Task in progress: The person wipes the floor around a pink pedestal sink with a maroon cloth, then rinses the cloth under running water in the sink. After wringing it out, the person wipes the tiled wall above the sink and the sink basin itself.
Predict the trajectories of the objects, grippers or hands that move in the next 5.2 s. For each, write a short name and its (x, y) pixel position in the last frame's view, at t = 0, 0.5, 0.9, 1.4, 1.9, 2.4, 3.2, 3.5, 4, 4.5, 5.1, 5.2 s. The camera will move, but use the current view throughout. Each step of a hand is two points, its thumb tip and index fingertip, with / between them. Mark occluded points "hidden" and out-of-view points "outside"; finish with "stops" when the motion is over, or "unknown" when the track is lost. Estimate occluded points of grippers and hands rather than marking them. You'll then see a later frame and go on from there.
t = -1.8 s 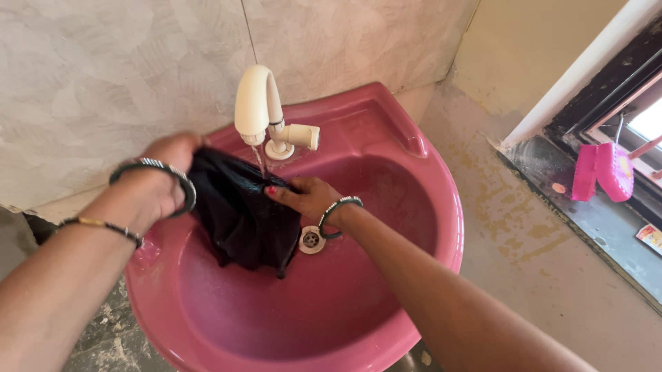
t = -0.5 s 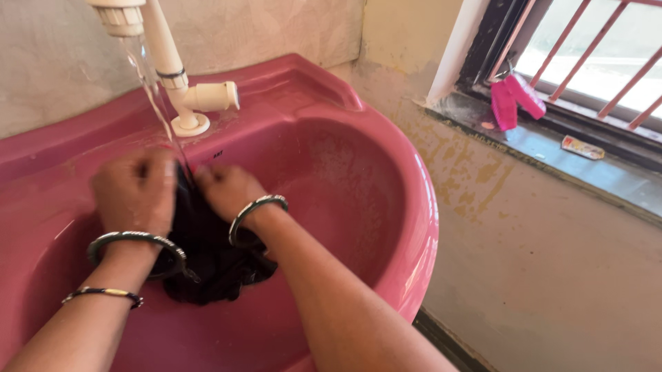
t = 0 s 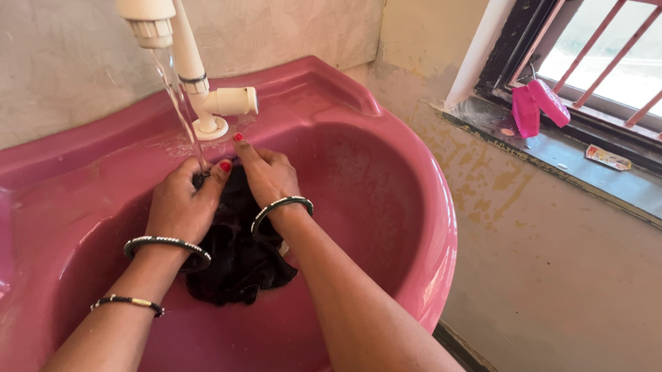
maroon and black cloth: (234, 244) (236, 252) (239, 245) (240, 252) (237, 252) (237, 262) (220, 271) (218, 252) outside outside (217, 254) (219, 253)
left hand: (227, 168)/(215, 177) (219, 166)/(211, 180) (215, 158)/(209, 159) (221, 151)/(221, 172) (212, 162)/(205, 154) (226, 166)/(225, 167) (217, 166)/(207, 180) (202, 162)/(186, 185) unknown
right hand: (241, 142)/(251, 156) (229, 150)/(234, 163) (241, 134)/(247, 160) (230, 141)/(227, 159) (226, 152)/(224, 146) (236, 148)/(230, 179) (221, 167)/(229, 160) (215, 163)/(225, 188) outside unknown

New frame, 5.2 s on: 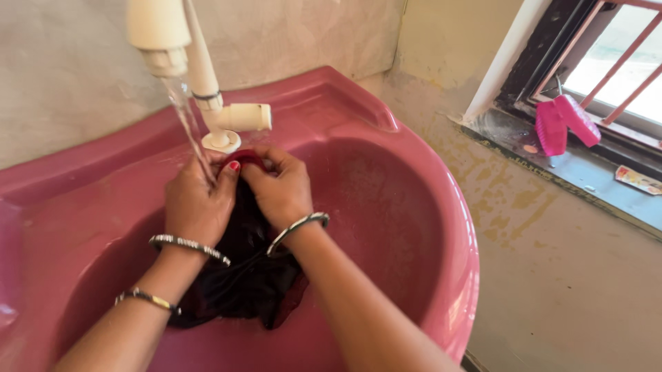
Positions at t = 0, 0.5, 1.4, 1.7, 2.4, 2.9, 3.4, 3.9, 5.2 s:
maroon and black cloth: (244, 258) (256, 268) (256, 266) (260, 277) (250, 272) (235, 249) (237, 259) (244, 249) (230, 220)
left hand: (237, 165)/(229, 165) (239, 168)/(228, 174) (250, 153)/(259, 164) (229, 160)/(238, 149) (243, 159)/(237, 168) (199, 156)/(191, 162) (204, 150)/(208, 165) (235, 153)/(233, 158) (210, 152)/(209, 168)
right hand: (246, 163)/(245, 152) (237, 180)/(237, 166) (260, 175)/(246, 180) (260, 170)/(240, 185) (258, 150)/(246, 160) (227, 185)/(233, 183) (227, 210)/(231, 182) (232, 153)/(247, 143) (230, 247)/(225, 229)

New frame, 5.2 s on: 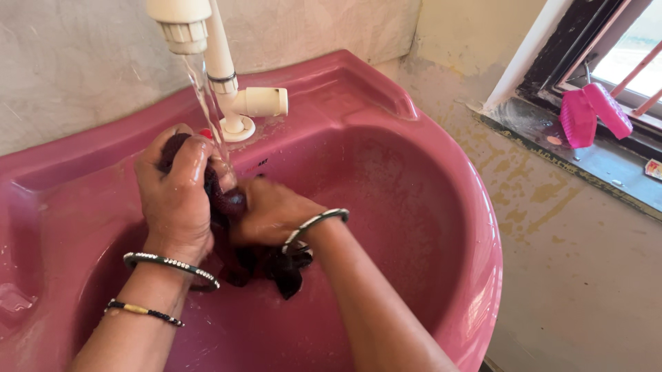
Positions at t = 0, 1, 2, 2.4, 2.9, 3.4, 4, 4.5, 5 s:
maroon and black cloth: (228, 212) (229, 208) (155, 170) (151, 168) (190, 174) (250, 208) (236, 233) (217, 233) (228, 234)
left hand: (205, 131)/(204, 150) (181, 112)/(191, 144) (131, 108)/(139, 158) (133, 109)/(142, 154) (167, 108)/(188, 134) (269, 152)/(239, 130) (249, 146)/(218, 135) (231, 150)/(211, 127) (219, 139)/(202, 132)
right hand: (227, 243)/(221, 223) (217, 246)/(219, 219) (202, 222)/(222, 211) (213, 254)/(234, 231) (225, 251)/(263, 215) (239, 199)/(266, 188) (232, 162)/(231, 115) (224, 165)/(216, 102) (214, 162)/(204, 96)

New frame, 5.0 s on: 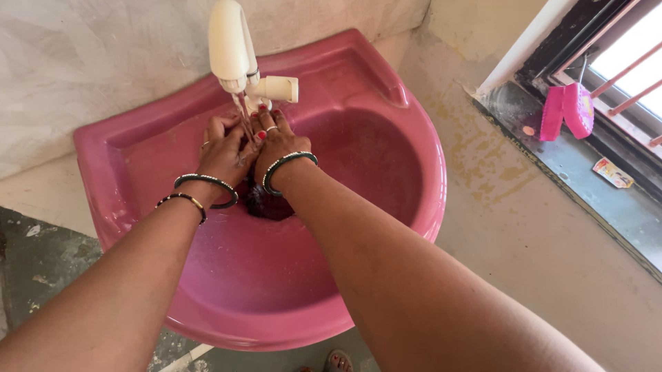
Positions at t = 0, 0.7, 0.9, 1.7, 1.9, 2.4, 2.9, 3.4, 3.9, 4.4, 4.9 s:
maroon and black cloth: (264, 196) (262, 182) (265, 166) (246, 154) (257, 164) (260, 133) (276, 154) (242, 130) (257, 103) (248, 123) (255, 95)
left hand: (262, 138)/(249, 126) (260, 133)/(245, 126) (248, 154)/(247, 136) (217, 158)/(242, 130) (245, 143)/(252, 111) (262, 97)/(267, 99) (280, 77)/(281, 53) (172, 36)/(181, 45) (176, 8)/(182, 7) (200, 107)/(204, 103) (228, 67)/(251, 38)
right hand: (260, 158)/(255, 111) (262, 149)/(252, 113) (262, 158)/(257, 126) (264, 152)/(260, 126) (262, 146)/(265, 121) (233, 154)/(261, 104) (236, 137)/(248, 131) (238, 161)/(247, 165) (241, 129)/(238, 145) (249, 89)/(233, 97) (261, 72)/(233, 96)

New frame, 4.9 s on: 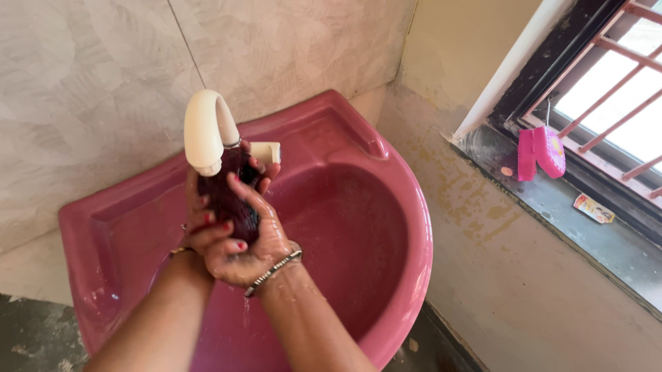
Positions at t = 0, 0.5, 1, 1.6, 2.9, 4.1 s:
maroon and black cloth: (233, 196) (255, 174) (249, 194) (228, 199) (265, 211) (296, 208)
left hand: (206, 176)/(227, 145) (274, 178)/(262, 161) (245, 167)/(252, 162) (210, 181)/(232, 177) (260, 209)/(264, 157) (283, 240)/(278, 232)
right hand: (237, 177)/(211, 202) (227, 220)/(257, 208) (232, 180)/(224, 191) (231, 172)/(208, 188) (246, 228)/(245, 241) (310, 207)/(305, 175)

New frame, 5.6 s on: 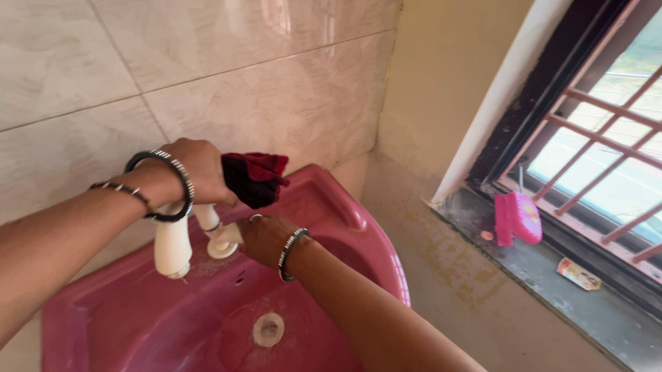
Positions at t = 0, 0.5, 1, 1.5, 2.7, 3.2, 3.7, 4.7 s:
maroon and black cloth: (246, 178) (269, 187) (265, 189) (190, 112) hidden hidden hidden hidden
left hand: (228, 205)/(203, 191) (257, 215)/(246, 195) (252, 217)/(243, 199) (178, 127)/(187, 113) unknown
right hand: (241, 246)/(243, 228) (250, 215)/(250, 197) (248, 216)/(255, 208) (196, 180)/(240, 131) unknown

